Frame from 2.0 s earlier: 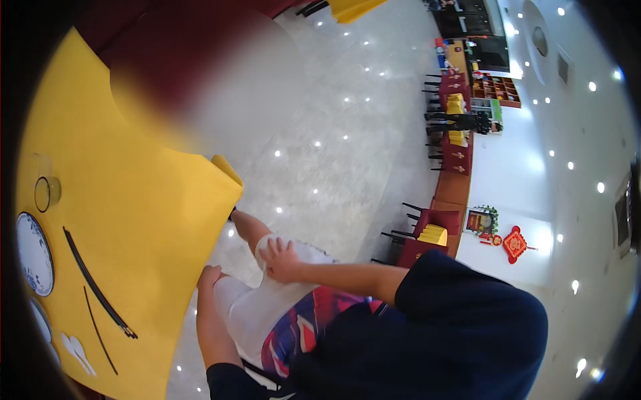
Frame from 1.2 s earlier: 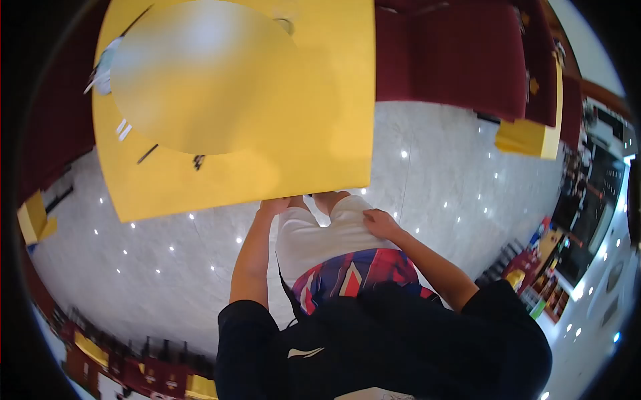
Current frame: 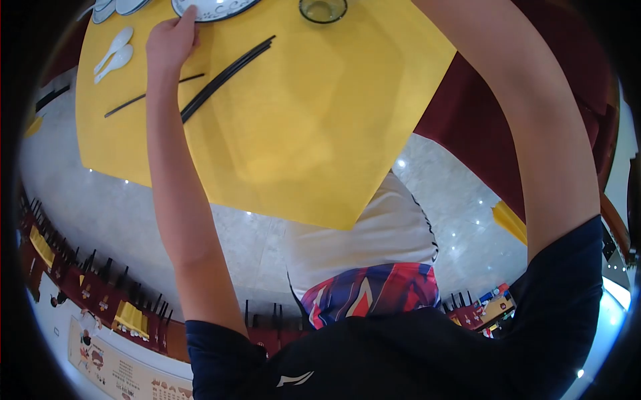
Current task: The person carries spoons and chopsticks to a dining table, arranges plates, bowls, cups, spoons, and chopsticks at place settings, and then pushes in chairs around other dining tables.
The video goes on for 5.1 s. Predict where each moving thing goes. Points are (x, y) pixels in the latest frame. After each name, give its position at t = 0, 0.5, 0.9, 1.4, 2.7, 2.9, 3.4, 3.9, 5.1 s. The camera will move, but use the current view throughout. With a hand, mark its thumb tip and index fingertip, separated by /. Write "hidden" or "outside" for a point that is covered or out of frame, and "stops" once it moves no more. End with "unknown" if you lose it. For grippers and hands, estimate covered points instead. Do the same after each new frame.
blue-and-white floral plate: outside (161, 71) (362, 107) (396, 80) (385, 83) stops
white bowl with blue rim: (132, 4) (132, 4) (132, 4) (132, 4) (132, 4) (132, 4) (132, 4) outside hidden

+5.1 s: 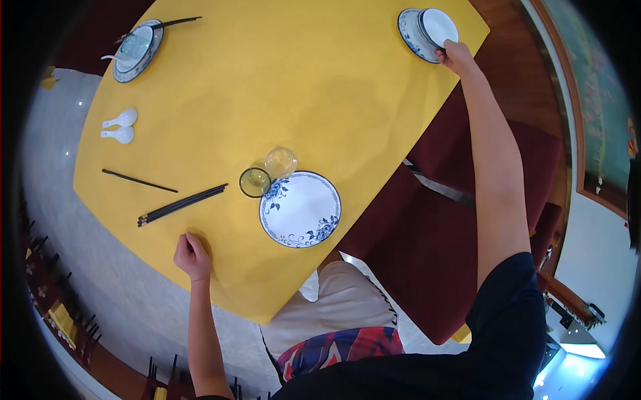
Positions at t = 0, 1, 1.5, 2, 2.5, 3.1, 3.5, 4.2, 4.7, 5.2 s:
white bowl with blue rim: (439, 27) (435, 27) (459, 24) (314, 211) (292, 216) (297, 211) stops
clear drinking glass: (280, 162) (280, 162) (280, 162) (280, 162) (280, 162) (305, 123) (434, 42) (437, 28) (381, 47) (381, 47)
green-tinted drinking glass: (254, 182) (254, 182) (254, 182) (254, 182) (254, 182) (254, 182) (254, 182) (254, 182) (254, 182) (296, 145)
right hand: (443, 42)/(440, 44) (444, 39)/(440, 41) (471, 34)/(469, 38) (335, 200)/(341, 207) (314, 201)/(322, 192) (316, 123)/(317, 109) (432, 37)/(435, 34) (425, 33)/(443, 19) (257, 186)/(242, 156) (303, 151)/(294, 131)

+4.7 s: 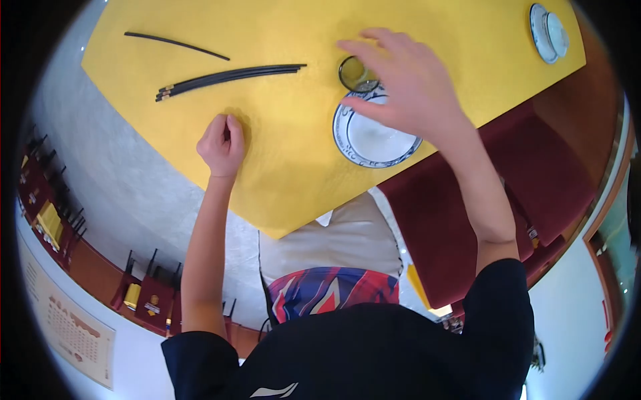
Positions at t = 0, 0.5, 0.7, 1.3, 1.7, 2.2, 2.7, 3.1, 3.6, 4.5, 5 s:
green-tinted drinking glass: (358, 73) (448, 63) (410, 117) (397, 129) (403, 131) stops
pair of black chopsticks: (228, 75) (228, 75) (228, 75) (228, 75) (239, 74) (252, 79) (217, 111) (312, 135) (342, 134) (357, 120) (355, 119)
left hand: (231, 115)/(229, 133) (236, 114)/(233, 133) (237, 114)/(235, 133) (241, 112)/(241, 116) (231, 71)/(227, 59) (242, 86)/(238, 75) (222, 105)/(218, 95) (303, 132)/(308, 131) (347, 139)/(337, 145) (362, 142)/(359, 146) (354, 124)/(347, 130)
right hand: (365, 85)/(364, 40) (464, 76)/(444, 48) (418, 129)/(425, 91) (398, 146)/(408, 116) (403, 157)/(425, 122) (393, 168)/(403, 143) (354, 204)/(356, 187) (343, 208)/(343, 197) (380, 189)/(371, 190) (380, 178)/(373, 176) (380, 174)/(372, 176)

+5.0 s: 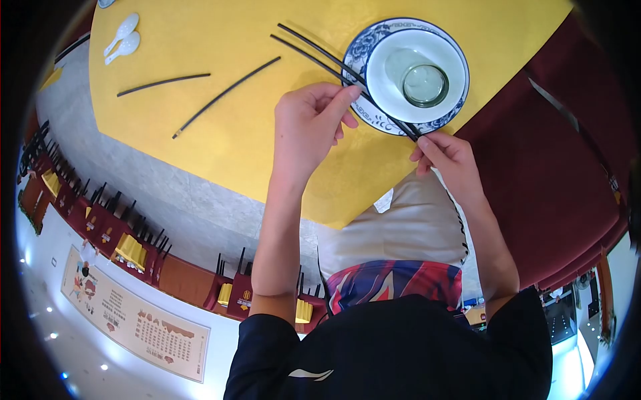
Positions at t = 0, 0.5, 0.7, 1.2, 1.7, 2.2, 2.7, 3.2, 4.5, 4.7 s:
pair of black chopsticks: (194, 87) (194, 87) (194, 87) (184, 82) (194, 99) (208, 117) (238, 185) (229, 249) (454, 120) hidden
left hand: (358, 91)/(356, 101) (321, 73)/(318, 75) (247, 75)/(235, 67) (192, 86)/(181, 69) (193, 100)/(190, 90) (212, 122)/(212, 113) (240, 182)/(228, 174) (201, 289)/(204, 282) unknown
right hand: (422, 142)/(413, 145) (429, 141)/(423, 137) (453, 145)/(447, 138) (455, 141)/(447, 144) (461, 144)/(452, 145) (460, 153)/(455, 148) (428, 203)/(421, 183) (294, 202)/(274, 167) (526, 169)/(532, 166) (592, 86)/(580, 86)

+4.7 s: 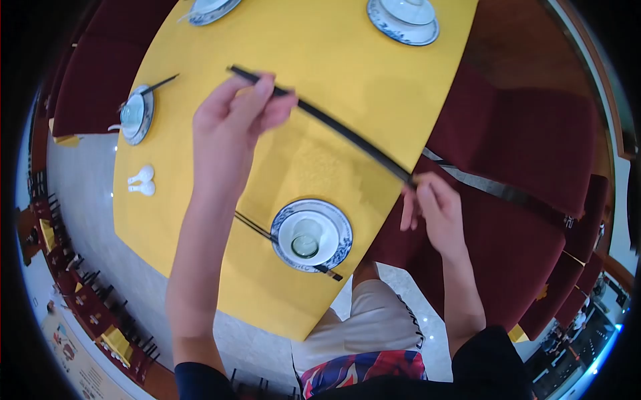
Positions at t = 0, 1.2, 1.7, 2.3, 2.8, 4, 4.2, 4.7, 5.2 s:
pair of black chopsticks: (329, 121) (404, 54) stops
white ceramic soup spoon: (143, 188) (143, 188) (149, 194) (195, 247) (275, 256) (424, 12) stops
white ceramic soup spoon: (143, 175) (143, 175) (146, 179) (190, 238) (264, 247) (271, 299) (284, 294) (316, 234) (318, 237)
left hand: (263, 84)/(270, 84) (303, 14)/(313, 23) (146, 197)/(141, 174) (199, 249)/(215, 254) (266, 262)/(280, 251) (271, 302)/(289, 294) (279, 302)/(297, 291) (261, 321)/(277, 316) (229, 357)/(240, 365)
right hand: (420, 184)/(410, 192) (459, 77)/(450, 72) (435, 200)/(428, 197) (332, 289)/(334, 276) (309, 282)/(308, 276) (403, 86)/(418, 64) (306, 310)/(298, 292) (335, 265)/(333, 260) (325, 287)/(329, 261)

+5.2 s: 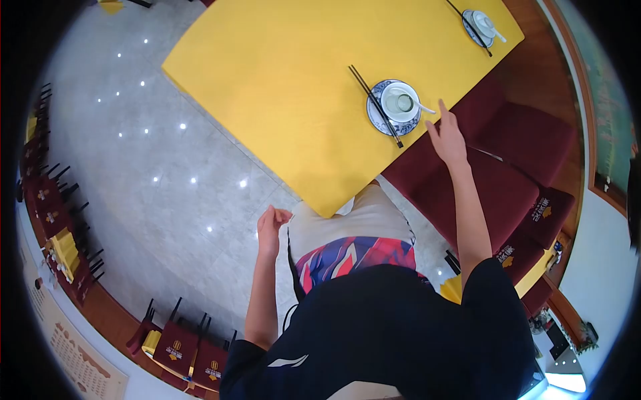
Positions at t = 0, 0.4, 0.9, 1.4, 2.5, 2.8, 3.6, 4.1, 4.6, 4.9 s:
left hand: (270, 208)/(280, 221) (282, 287)/(287, 285) (337, 311)/(335, 304) (325, 313)/(326, 308) (297, 360)/(298, 357) (315, 355)/(316, 350) (244, 379)/(243, 377) (226, 371)/(227, 368) (217, 374)/(219, 372) (186, 379)/(185, 384)
right hand: (431, 123)/(440, 107) (420, 214)/(423, 213) (380, 190)/(379, 189) (394, 236)/(397, 239) (248, 295)/(251, 291) (212, 336)/(210, 337) (218, 337)/(219, 334) (182, 314)/(182, 313) (156, 357)/(154, 358) (158, 363)/(156, 367)

